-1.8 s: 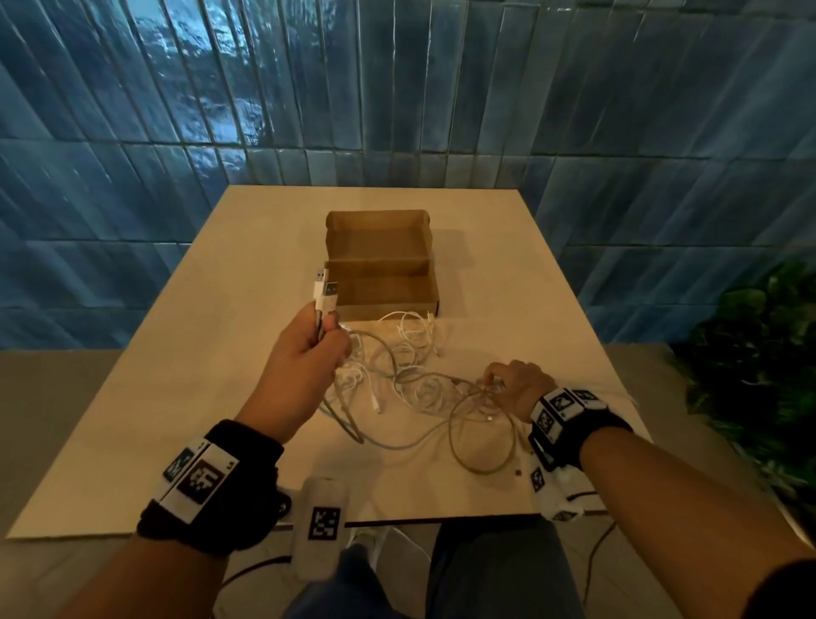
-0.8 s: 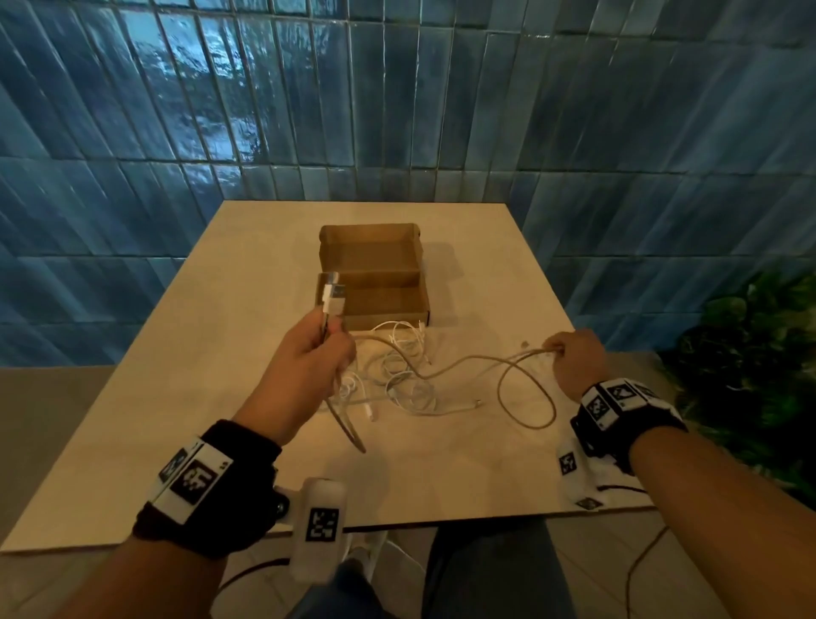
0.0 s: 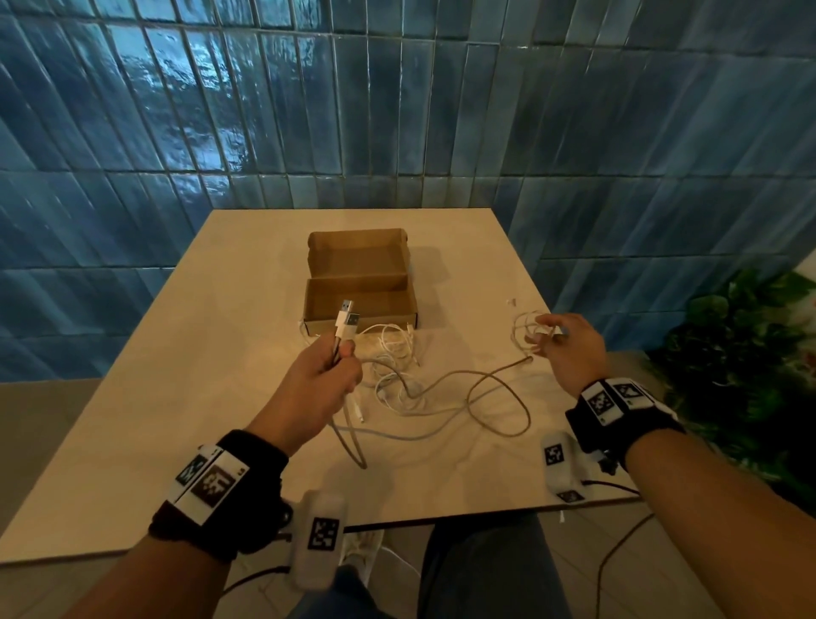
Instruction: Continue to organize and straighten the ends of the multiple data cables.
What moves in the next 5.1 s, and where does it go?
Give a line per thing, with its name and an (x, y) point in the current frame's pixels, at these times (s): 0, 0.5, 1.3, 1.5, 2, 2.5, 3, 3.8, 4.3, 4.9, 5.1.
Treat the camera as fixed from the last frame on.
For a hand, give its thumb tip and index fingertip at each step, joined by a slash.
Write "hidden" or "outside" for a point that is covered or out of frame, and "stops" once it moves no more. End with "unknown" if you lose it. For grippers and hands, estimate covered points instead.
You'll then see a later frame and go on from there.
bunch of grey USB cables: (414, 394) (411, 397) (400, 392) (398, 390) (419, 341) (415, 403) (426, 437) (420, 480) (420, 494) (413, 500) (409, 488)
white USB cable: (529, 331) (510, 326) (495, 415) (495, 415) (534, 345) (545, 370) (557, 397) (392, 348) (392, 368) stops
left hand: (355, 361)/(347, 363) (367, 359)/(357, 367) (363, 353)/(349, 362) (360, 343)/(347, 364) (336, 332)/(326, 340) (306, 325)/(285, 334) (344, 327)/(327, 351) (383, 353)/(391, 360) (374, 362)/(383, 369) (363, 373)/(367, 394) (348, 371)/(346, 391)
right hand: (537, 334)/(534, 324) (503, 356)/(507, 306) (473, 384)/(478, 359) (477, 386)/(478, 396) (548, 303)/(536, 303) (606, 360)/(616, 332) (549, 342)/(546, 347) (400, 344)/(398, 333) (407, 366)/(399, 368) (421, 366)/(417, 375) (441, 367)/(431, 378)

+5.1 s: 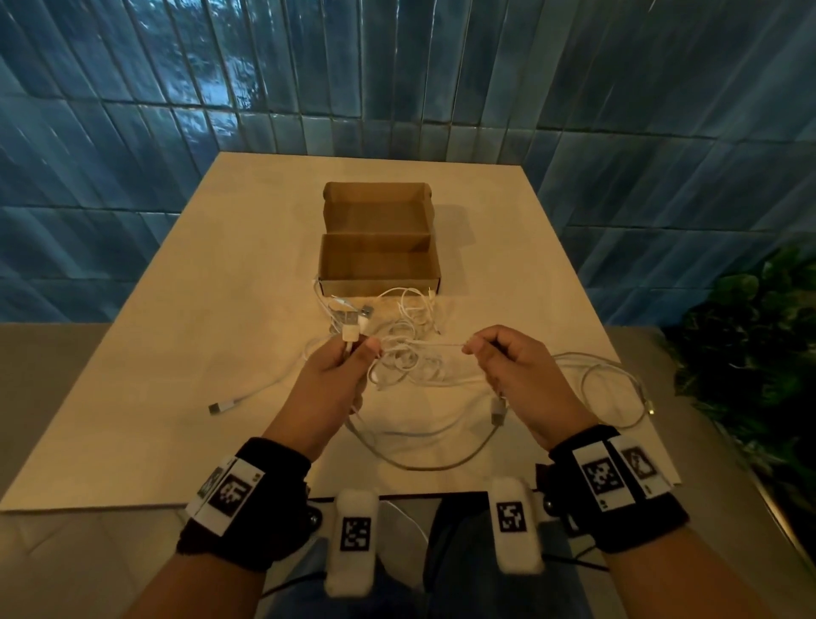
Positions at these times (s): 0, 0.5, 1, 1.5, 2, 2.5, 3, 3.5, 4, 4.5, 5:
bunch of grey USB cables: (433, 468) (445, 487) (443, 487) (434, 461) (433, 448) (444, 477) (440, 479) (446, 487) (442, 478) (445, 486) (445, 486)
white USB cable: (421, 347) (425, 365) (432, 386) (410, 345) (443, 341) (403, 360) (410, 354) (417, 355) (418, 352) (423, 362) (428, 369)
left hand: (371, 339)/(369, 361) (402, 346)/(398, 373) (414, 352)/(407, 376) (353, 321)/(360, 339) (324, 313)/(335, 329) (374, 332)/(380, 354) (378, 338)/(368, 359) (418, 353)/(412, 373) (391, 346)/(379, 365) (394, 352)/(394, 358) (406, 348)/(410, 365)
right hand: (473, 341)/(462, 353) (437, 356)/(432, 354) (439, 355)/(442, 362) (443, 355)/(462, 384) (516, 344)/(516, 337) (402, 355)/(406, 354) (430, 349)/(428, 345) (430, 341)/(428, 344) (435, 348)/(441, 341) (438, 351)/(437, 333) (437, 347)/(433, 352)

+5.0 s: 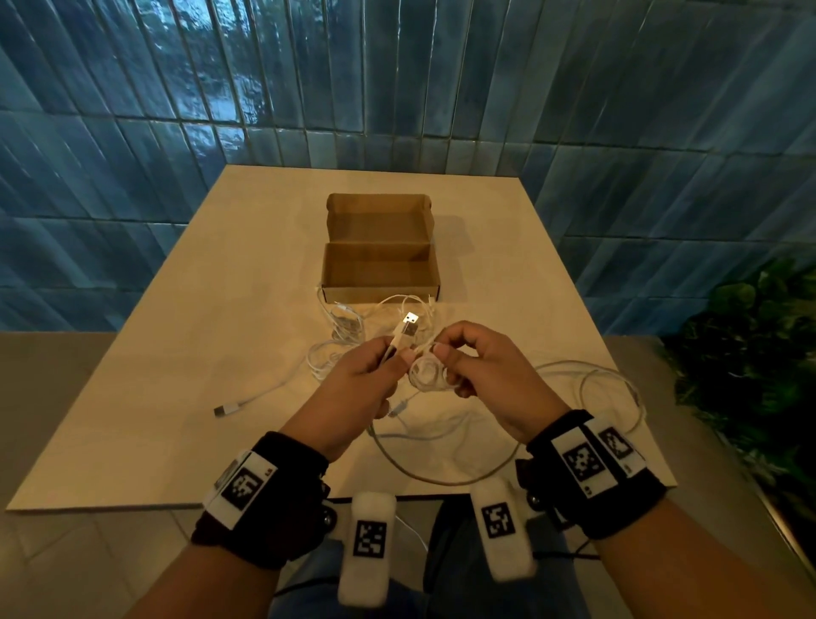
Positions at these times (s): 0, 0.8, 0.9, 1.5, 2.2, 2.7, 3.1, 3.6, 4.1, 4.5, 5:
bunch of grey USB cables: (444, 482) (433, 459) (432, 460) (429, 439) (441, 449) (439, 449) (428, 457) (441, 485) stops
white USB cable: (427, 369) (426, 339) (425, 340) (434, 365) (390, 380) (395, 385) (417, 358) (428, 374) (423, 384) stops
left hand: (407, 350)/(410, 365) (330, 339)/(333, 344) (328, 343)/(325, 342) (292, 296)/(283, 333) (330, 304)/(317, 340) (342, 304)/(330, 339) (327, 323)/(323, 339) (418, 361)/(416, 358) (420, 368)/(412, 374) (426, 370)/(419, 371) (415, 356)/(410, 357)
right hand: (436, 349)/(432, 354) (523, 316)/(537, 348) (528, 314)/(539, 348) (544, 348)/(548, 342) (401, 405)/(392, 389) (404, 412)/(395, 406) (455, 360)/(445, 353) (437, 363)/(427, 356) (433, 375)/(429, 361) (442, 367)/(435, 370) (423, 368)/(424, 385)

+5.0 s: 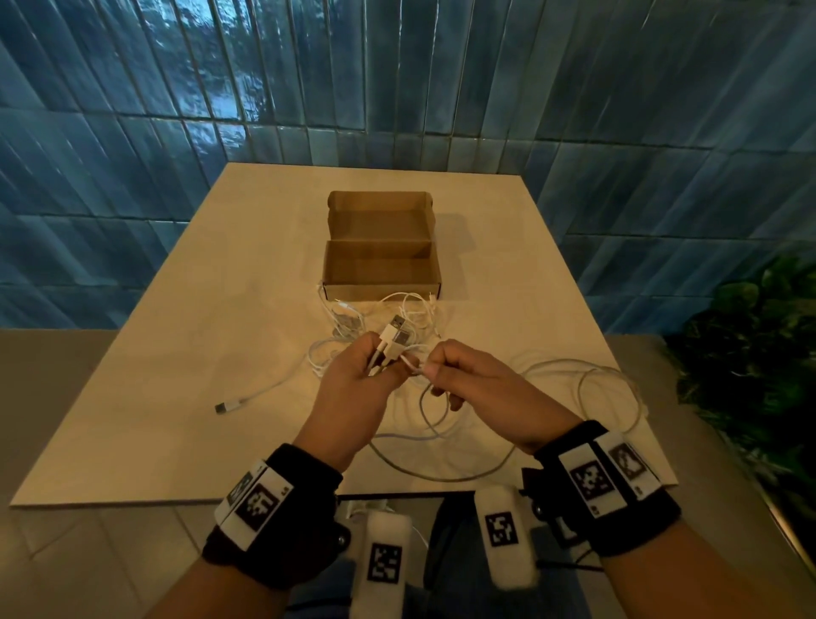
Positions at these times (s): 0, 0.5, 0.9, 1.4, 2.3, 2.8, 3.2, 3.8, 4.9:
bunch of grey USB cables: (444, 480) (443, 476) (444, 470) (445, 466) (443, 450) (434, 467) (442, 475) stops
white USB cable: (426, 380) (426, 377) (434, 384) (429, 381) (440, 368) (470, 358) (450, 352) (428, 349) (427, 348)
left hand: (415, 353)/(410, 355) (406, 348)/(406, 344) (432, 364)/(429, 365) (407, 331)/(398, 354) (353, 302)/(361, 318) (366, 346)/(338, 344) (396, 334)/(392, 341) (411, 336)/(414, 355) (407, 341)/(412, 359)
right hand: (423, 365)/(424, 382) (428, 355)/(445, 390) (433, 345)/(450, 379) (431, 351)/(463, 384) (458, 348)/(476, 382) (515, 325)/(509, 347) (476, 316)/(475, 334) (425, 359)/(438, 366) (433, 333)/(427, 316)

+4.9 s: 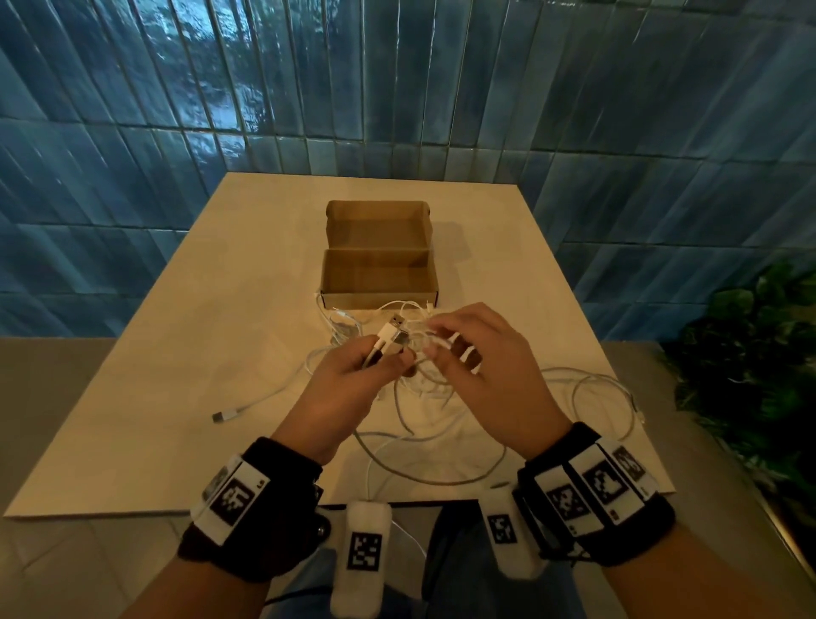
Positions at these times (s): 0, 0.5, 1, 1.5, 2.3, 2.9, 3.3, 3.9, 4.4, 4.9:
bunch of grey USB cables: (441, 484) (440, 483) (439, 482) (437, 482) (440, 469) (441, 466) (438, 467) (434, 479) (428, 472) (438, 469)
white USB cable: (425, 357) (420, 356) (422, 367) (439, 375) (427, 372) (428, 386) (434, 366) (453, 320) (458, 311) (412, 381)
left hand: (405, 350)/(409, 368) (397, 343)/(406, 359) (392, 346)/(387, 366) (390, 349)/(393, 365) (361, 330)/(357, 345) (361, 326)/(372, 335) (349, 320)/(357, 332) (340, 328)/(354, 337) (319, 330)/(328, 336) (353, 316)/(368, 326)
right hand: (430, 342)/(424, 326) (429, 352)/(430, 352) (432, 357)/(438, 354) (454, 334)/(450, 337) (464, 364)/(449, 370) (447, 388)/(435, 384) (437, 365)/(431, 375) (490, 321)/(495, 358) (509, 311)/(508, 311) (388, 414)/(396, 395)

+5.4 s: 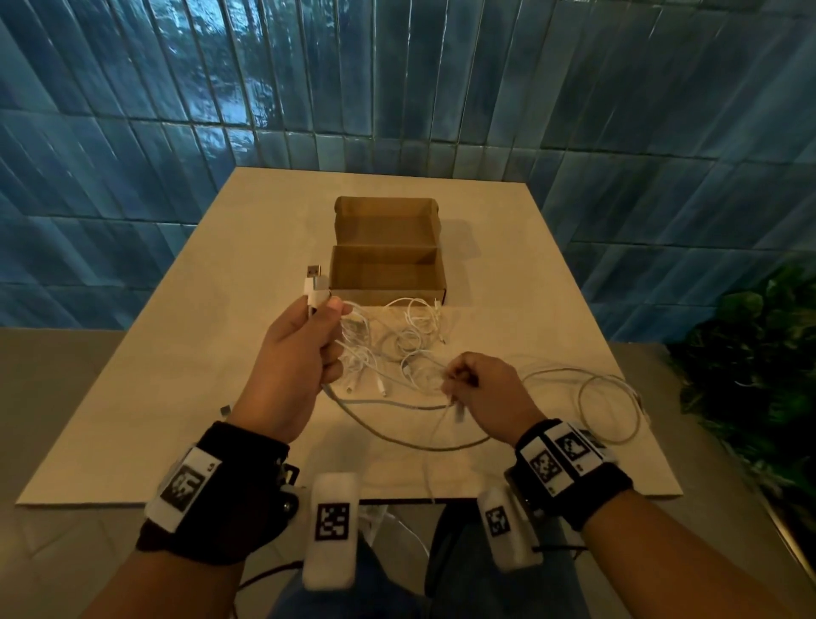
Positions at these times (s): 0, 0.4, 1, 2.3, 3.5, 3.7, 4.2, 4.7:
bunch of grey USB cables: (436, 449) (434, 442) (431, 472) (451, 476) (454, 489) (451, 471) (436, 432) (436, 438)
white USB cable: (440, 368) (449, 382) (419, 318) (421, 426) (469, 399) (473, 346) (480, 303) (478, 395)
left hand: (332, 301)/(349, 311) (316, 296)/(332, 304) (372, 335)/(372, 350) (405, 328)/(416, 365) (452, 352)/(431, 368) (386, 307)/(383, 350) (321, 284)/(327, 322) (321, 287)/(343, 294)
right hand: (447, 384)/(445, 382) (484, 382)/(481, 384) (445, 289)/(425, 295) (408, 339)/(391, 363) (439, 342)/(426, 350) (467, 340)/(464, 351) (583, 308)/(566, 315) (605, 359)/(611, 355)

